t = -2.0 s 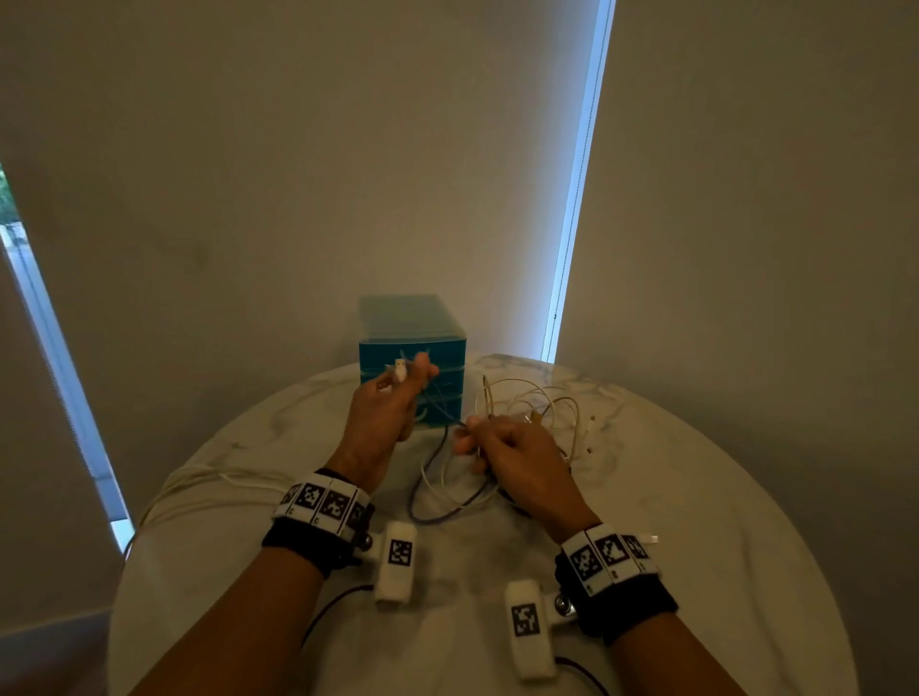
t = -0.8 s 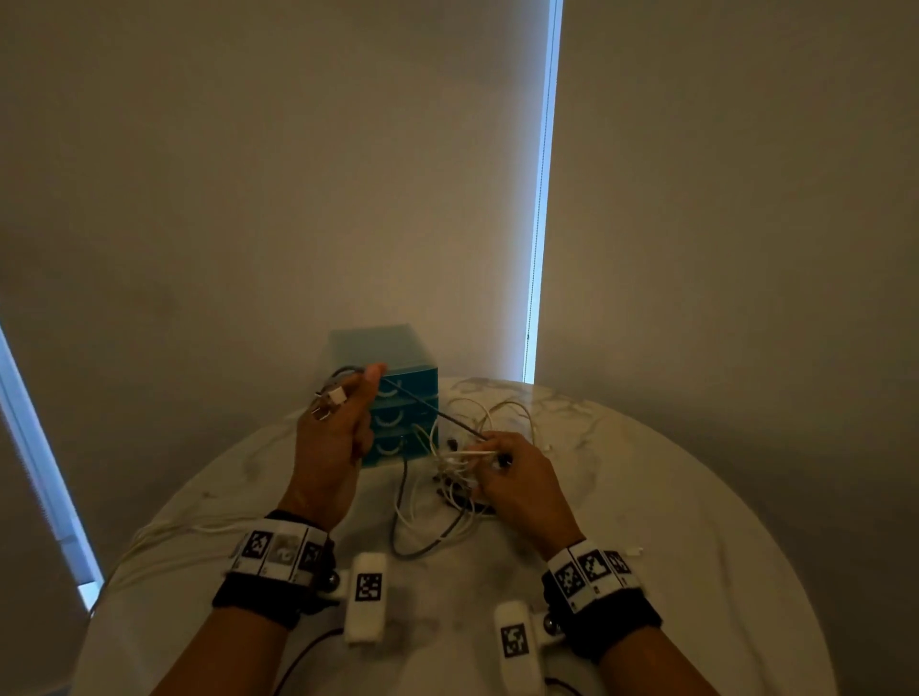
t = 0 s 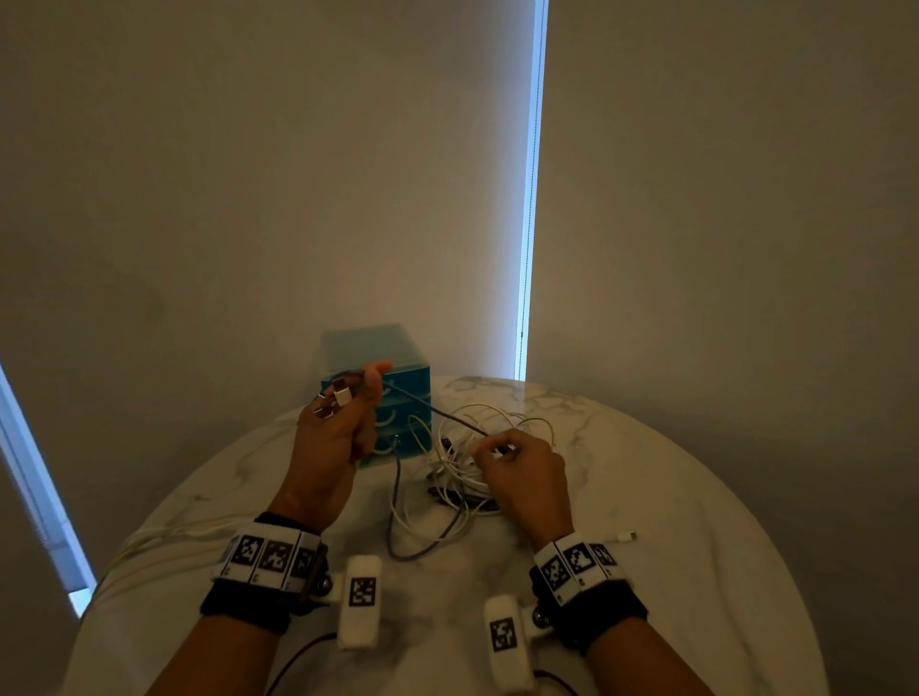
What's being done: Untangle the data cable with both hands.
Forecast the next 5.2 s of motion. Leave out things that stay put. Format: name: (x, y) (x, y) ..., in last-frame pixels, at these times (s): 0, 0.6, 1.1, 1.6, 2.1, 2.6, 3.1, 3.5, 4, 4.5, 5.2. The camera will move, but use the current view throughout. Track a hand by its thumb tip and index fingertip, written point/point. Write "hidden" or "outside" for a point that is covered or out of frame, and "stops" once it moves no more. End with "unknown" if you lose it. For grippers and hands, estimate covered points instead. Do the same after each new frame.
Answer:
bunch of white USB cables: (333, 400) (351, 407) (349, 425) (346, 402) (249, 391) (313, 416) (306, 410) (456, 428) (349, 333) (365, 362) (415, 438)
dark gray multi-head cable: (435, 413) (459, 415) (459, 484) (403, 457) (411, 475) (427, 480) (447, 461) (482, 478) (423, 361) (441, 393) (462, 504)
tangled pile of white cables: (467, 466) (473, 448) (483, 451) (508, 444) (539, 445) (540, 444) (518, 440) (525, 436) (536, 431) (547, 446) (547, 446)
left hand: (366, 374)/(385, 360) (375, 379)/(399, 370) (397, 425)/(371, 446) (390, 385)/(389, 390) (269, 365)/(276, 392) (336, 400)/(325, 442) (329, 398)/(284, 407) (485, 431)/(465, 427) (372, 297)/(386, 308) (389, 334)/(415, 336) (418, 454)/(448, 437)
right hand: (477, 442)/(481, 449) (521, 391)/(514, 378) (529, 396)/(555, 385) (420, 459)/(415, 426) (474, 444)/(504, 420) (454, 553)/(470, 443) (541, 408)/(532, 413) (540, 397)/(529, 392) (524, 444)/(521, 456) (443, 459)/(441, 449) (479, 423)/(477, 390)

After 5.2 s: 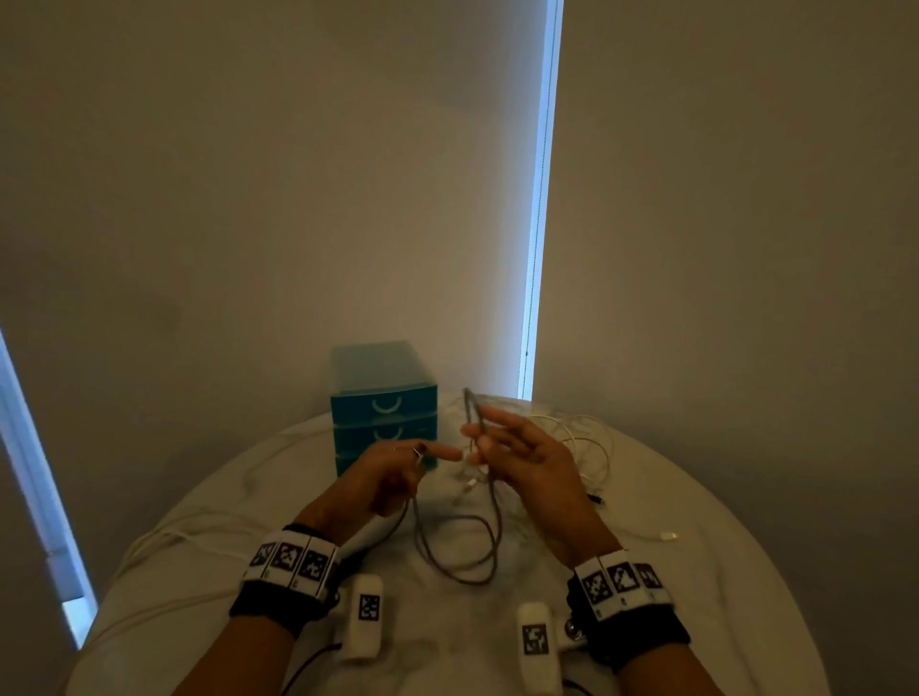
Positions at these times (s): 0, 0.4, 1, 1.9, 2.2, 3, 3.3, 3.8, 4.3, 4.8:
bunch of white USB cables: (421, 456) (402, 455) (397, 438) (472, 462) (456, 468) (423, 422) (346, 377) (358, 438) (390, 487) (405, 484)
dark gray multi-head cable: (467, 524) (462, 561) (466, 573) (442, 631) (425, 653) (341, 589) (161, 449) (359, 448) (294, 514) (292, 500)
left hand: (423, 472)/(453, 456) (450, 443)/(442, 476) (404, 394)/(436, 426) (487, 469)/(502, 456) (531, 428)/(519, 421) (252, 453)/(262, 453) (9, 373)/(26, 336) (362, 505)/(356, 496) (265, 555)/(218, 564) (184, 498)/(218, 431)
right hand: (486, 443)/(484, 410) (471, 439)/(448, 452) (472, 445)/(470, 423) (426, 511)/(416, 496) (441, 444)/(413, 472) (421, 379)/(375, 432) (328, 345)/(274, 382) (355, 383)/(321, 371) (457, 415)/(452, 464) (421, 427)/(358, 478)

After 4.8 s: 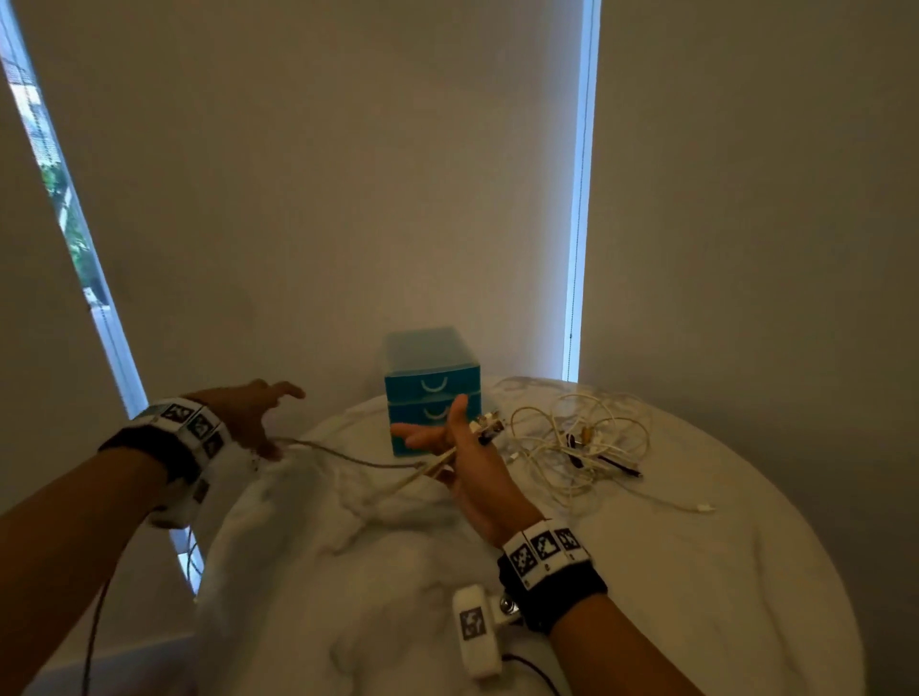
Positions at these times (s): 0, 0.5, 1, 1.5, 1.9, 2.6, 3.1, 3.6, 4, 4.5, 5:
bunch of white USB cables: (452, 451) (473, 454) (472, 451) (460, 490) (504, 452) (450, 411) (465, 433) (471, 431) (424, 426) (429, 404) (414, 385)
dark gray multi-head cable: (359, 461) (401, 492) (386, 492) (393, 495) (292, 468) (326, 481) (329, 483) (334, 484) (325, 486) (328, 482) (328, 471)
tangled pile of white cables: (579, 445) (579, 445) (579, 445) (579, 445) (579, 445) (594, 434) (584, 434) (576, 433) (565, 437) (574, 429) (561, 431)
white data cable: hidden hidden hidden hidden hidden (528, 417) (502, 447) (512, 441) (485, 411) (477, 450) (469, 398)
left hand: (272, 461)/(295, 407) (510, 419)/(504, 425) (469, 447)/(497, 425) (499, 451)/(511, 451) (470, 390)/(489, 442) (483, 415)/(465, 427) (495, 431)/(491, 454) (501, 439)/(492, 451) (455, 430)/(454, 438) (460, 402)/(459, 420) (439, 384)/(450, 399)
right hand: (465, 401)/(412, 444) (437, 440)/(417, 463) (444, 445)/(427, 465) (435, 456)/(423, 457) (513, 403)/(500, 412) (535, 426)/(533, 429) (497, 461)/(493, 444) (529, 424)/(530, 413) (643, 401)/(658, 395) (489, 449)/(493, 440) (539, 428)/(530, 435)

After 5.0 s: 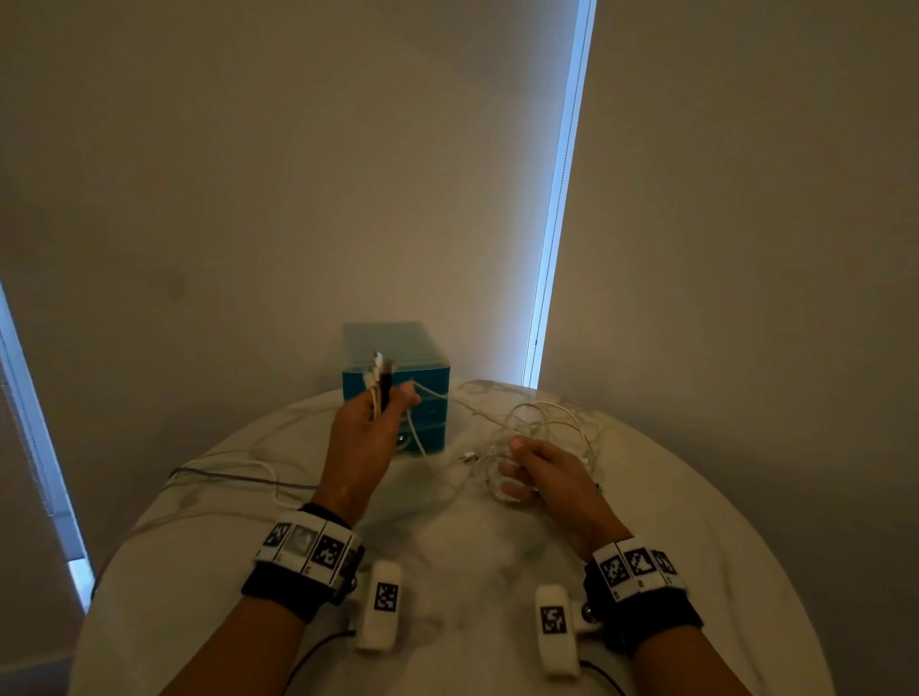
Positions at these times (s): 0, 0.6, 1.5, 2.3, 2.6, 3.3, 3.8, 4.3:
bunch of white USB cables: (378, 383) (356, 376) (375, 407) (388, 378) (357, 358) (388, 403) (474, 515) (391, 409)
dark gray multi-head cable: (266, 481) (265, 475) (241, 501) (263, 475) (267, 470) (253, 497) (253, 507) (250, 499)
tangled pile of white cables: (538, 445) (530, 459) (554, 458) stops
white data cable: (438, 402) (440, 419) (440, 450) (442, 433) (447, 409) (444, 460) (483, 480) (431, 459)
left hand: (407, 384)/(418, 402) (385, 372)/(402, 372) (403, 389)/(407, 410) (398, 371)/(418, 404) (357, 360)/(393, 401) (417, 384)/(436, 432) (495, 530)/(481, 554) (423, 396)/(441, 432)
right hand: (512, 439)/(501, 445) (492, 440)/(508, 447) (480, 427)/(475, 434) (443, 463)/(458, 461) (494, 413)/(489, 447) (472, 449)/(450, 432) (504, 418)/(457, 445) (446, 484)/(433, 459)

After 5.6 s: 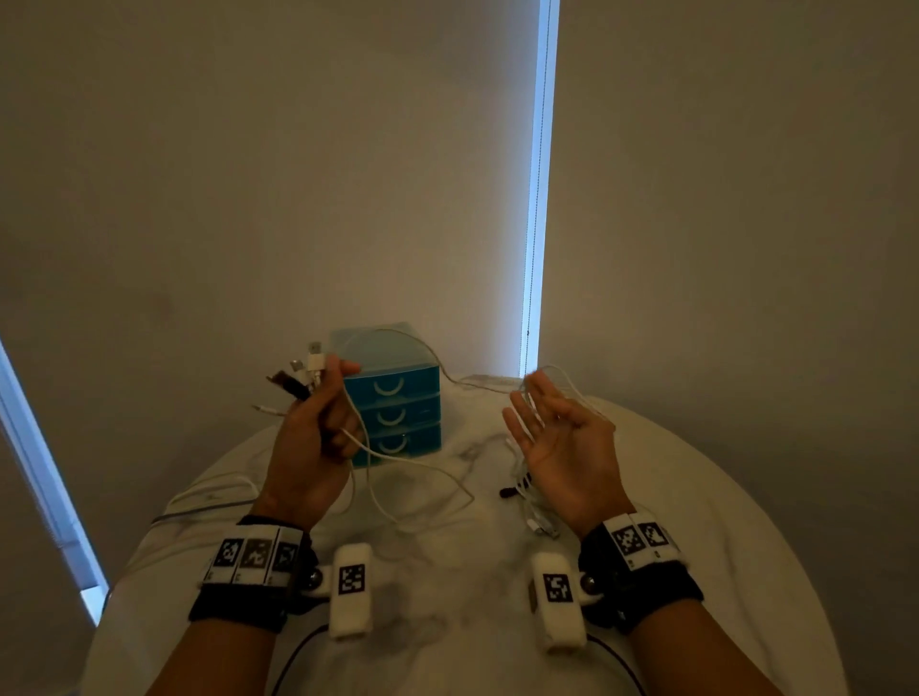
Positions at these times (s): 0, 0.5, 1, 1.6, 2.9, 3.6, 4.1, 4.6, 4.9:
bunch of white USB cables: (306, 379) (336, 390) (306, 381) (181, 375) (404, 438) (381, 413) (375, 398) (395, 405) (423, 441)
dark gray multi-head cable: (223, 507) (222, 505) (197, 510) (167, 505) (234, 503) (233, 513) (233, 509) (239, 510) (224, 524)
tangled pile of white cables: (531, 488) (531, 488) (531, 488) (531, 488) (531, 488) (531, 488) (531, 488) (539, 449) (526, 472)
white data cable: (438, 373) (430, 407) (403, 419) (355, 385) (431, 518) (457, 550) (415, 448) (442, 446) (479, 480)
left hand: (331, 369)/(355, 373) (373, 382)/(385, 400) (341, 368)/(371, 378) (224, 355)/(224, 385) (406, 456)/(418, 445) (404, 418)/(407, 417) (404, 397)/(411, 404) (421, 410)/(431, 419) (442, 438)/(451, 464)
right hand: (546, 403)/(533, 382) (466, 440)/(433, 414) (445, 417)/(418, 440) (394, 290)/(382, 249) (382, 405)/(405, 413) (459, 558)/(472, 550) (412, 463)/(416, 460) (482, 406)/(445, 434) (548, 391)/(528, 385)

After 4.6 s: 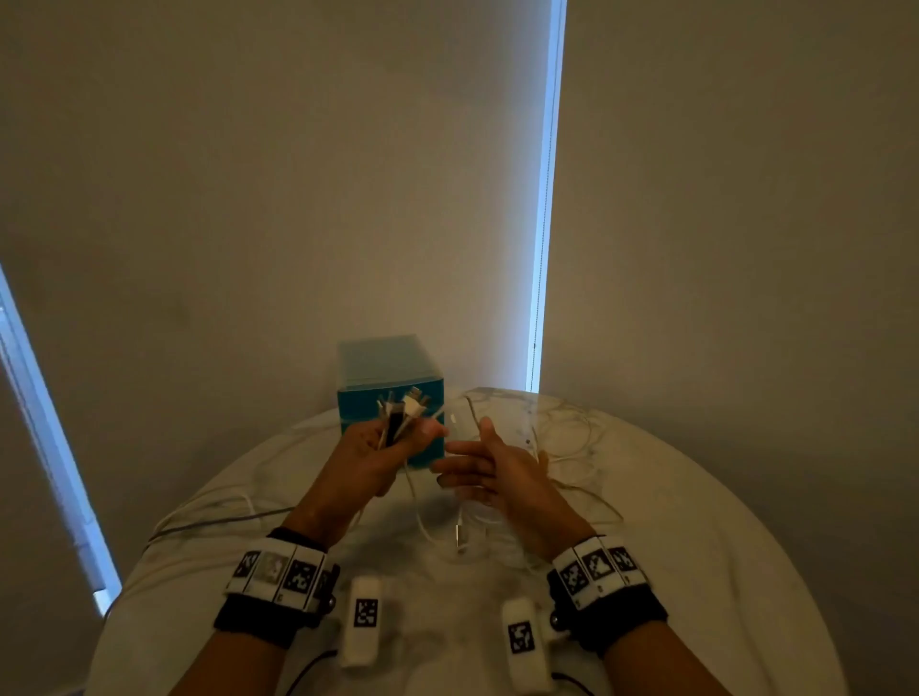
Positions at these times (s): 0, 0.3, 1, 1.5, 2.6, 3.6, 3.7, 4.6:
bunch of white USB cables: (399, 418) (427, 454) (367, 416) (328, 406) (319, 390) (415, 460) (418, 465) (366, 412)
dark gray multi-head cable: (244, 518) (229, 532) (222, 536) (211, 531) (213, 519) (209, 530) (211, 532) (201, 523)
tangled pile of white cables: (538, 466) (528, 489) (551, 472) stops
white data cable: (445, 459) (482, 494) (446, 441) (416, 447) (411, 439) (487, 453) (485, 455) (456, 431)
left hand: (424, 424)/(435, 432) (445, 451)/(454, 478) (390, 407)/(403, 430) (349, 395)/(356, 421) (312, 373)/(333, 409) (448, 495)/(409, 510) (453, 478)/(434, 510) (405, 422)/(397, 444)
right hand: (486, 420)/(449, 447) (552, 407)/(532, 400) (494, 429)/(470, 429) (439, 452)/(412, 451) (439, 451)/(424, 496) (534, 402)/(503, 405) (518, 408)/(496, 411) (527, 422)/(508, 426)

